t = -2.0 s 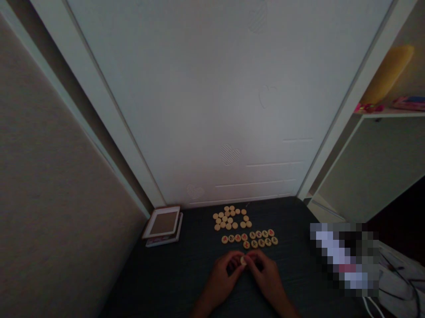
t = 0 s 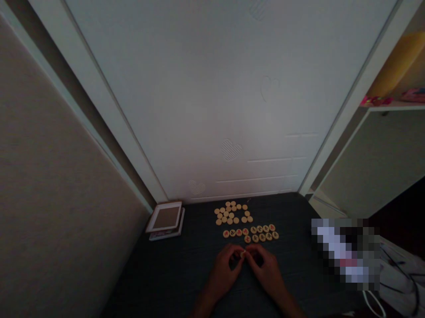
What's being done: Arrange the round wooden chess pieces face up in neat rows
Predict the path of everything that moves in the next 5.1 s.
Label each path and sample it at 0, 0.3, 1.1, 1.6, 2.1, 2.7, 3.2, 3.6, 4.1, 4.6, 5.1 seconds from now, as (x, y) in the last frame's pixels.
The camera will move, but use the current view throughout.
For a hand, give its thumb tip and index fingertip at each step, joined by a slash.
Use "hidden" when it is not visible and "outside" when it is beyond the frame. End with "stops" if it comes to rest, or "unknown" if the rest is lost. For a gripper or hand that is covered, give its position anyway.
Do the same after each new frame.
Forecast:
round wooden chess piece: (243, 254) (244, 251) (242, 253) (241, 251) (241, 246) (241, 240) stops
round wooden chess piece: (218, 222) (218, 222) (218, 222) (218, 222) (218, 222) (218, 222) (218, 222) (218, 222) (219, 222) (234, 243) (242, 253)
left hand: (244, 257)/(247, 254) (244, 257)/(247, 254) (242, 255)/(245, 253) (240, 258)/(245, 253) (237, 254)/(246, 249) (236, 249)/(245, 244) (237, 248)/(245, 244) (225, 236)/(229, 232) (221, 227)/(222, 223) (233, 248)/(235, 243) (243, 258)/(245, 256)
right hand: (246, 254)/(245, 252) (246, 253)/(244, 252) (249, 253)/(245, 251) (254, 253)/(247, 247) (254, 253)/(245, 248) (254, 253)/(246, 248) (254, 253)/(246, 249) (257, 250)/(251, 246) (257, 251)/(251, 249) (254, 255)/(248, 250) (248, 263)/(241, 255)

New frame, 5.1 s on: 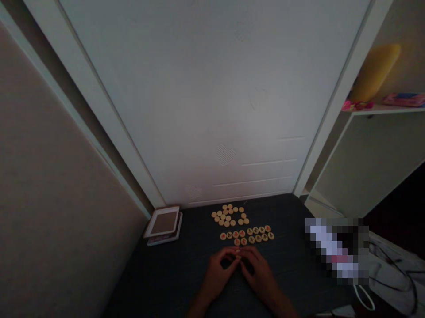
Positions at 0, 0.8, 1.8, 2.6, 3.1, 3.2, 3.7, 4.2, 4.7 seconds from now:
right hand: (243, 263)/(236, 255) (240, 263)/(237, 255) (242, 262)/(237, 252) (244, 258)/(239, 249) stops

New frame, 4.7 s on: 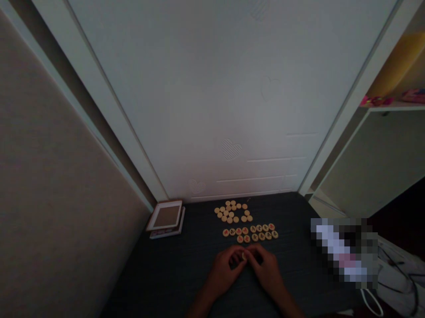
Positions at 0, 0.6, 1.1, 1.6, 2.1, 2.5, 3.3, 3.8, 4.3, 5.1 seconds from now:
round wooden chess piece: (244, 255) (243, 251) (244, 253) (243, 251) (244, 252) (244, 252) (243, 252) (243, 254) (235, 253) (237, 249)
left hand: (245, 261)/(247, 253) (245, 256)/(246, 249) (245, 257)/(247, 252) (245, 254)/(246, 250) (246, 259)/(247, 252) (246, 255)/(247, 250) (244, 255)/(246, 254) (245, 257)/(247, 254) (235, 257)/(238, 253) (235, 256)/(240, 255)
right hand: (246, 253)/(245, 253) (246, 253)/(242, 249) (246, 253)/(244, 250) (248, 252)/(243, 250) (244, 253)/(244, 252) (248, 252)/(245, 254) (246, 254)/(243, 254) (247, 253)/(244, 254) (247, 253)/(244, 254) (245, 256)/(240, 240)

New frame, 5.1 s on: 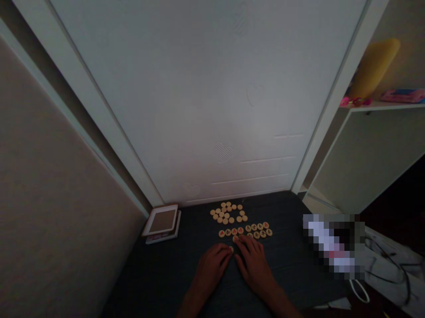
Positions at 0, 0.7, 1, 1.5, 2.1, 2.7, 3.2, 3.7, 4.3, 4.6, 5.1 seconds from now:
round wooden chess piece: (231, 249) (230, 241) stops
round wooden chess piece: (212, 212) (212, 212) (212, 212) (212, 212) (212, 212) (212, 212) (212, 212) (212, 212) (207, 218) (207, 217) (223, 238)
left hand: (229, 256)/(235, 255) (225, 246)/(232, 243) (225, 246)/(232, 242) (225, 246)/(232, 242) (224, 246)/(230, 240) (222, 244)/(229, 239) (222, 250)/(231, 244) (211, 225)/(216, 217) (207, 224)/(209, 217) (208, 221)/(209, 217) (223, 243)/(224, 234)

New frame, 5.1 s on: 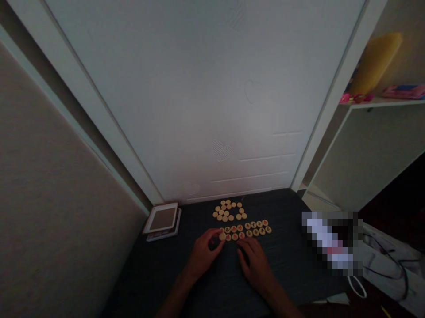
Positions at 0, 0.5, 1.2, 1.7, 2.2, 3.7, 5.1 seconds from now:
round wooden chess piece: (222, 236) (234, 248) (234, 252) (234, 250) (235, 251) (232, 247) (236, 248)
left hand: (222, 241)/(223, 232) (235, 252)/(236, 245) (237, 255)/(237, 251) (235, 250)/(236, 250) (234, 249)/(237, 247) (235, 251)/(236, 245) (236, 253)/(239, 247)

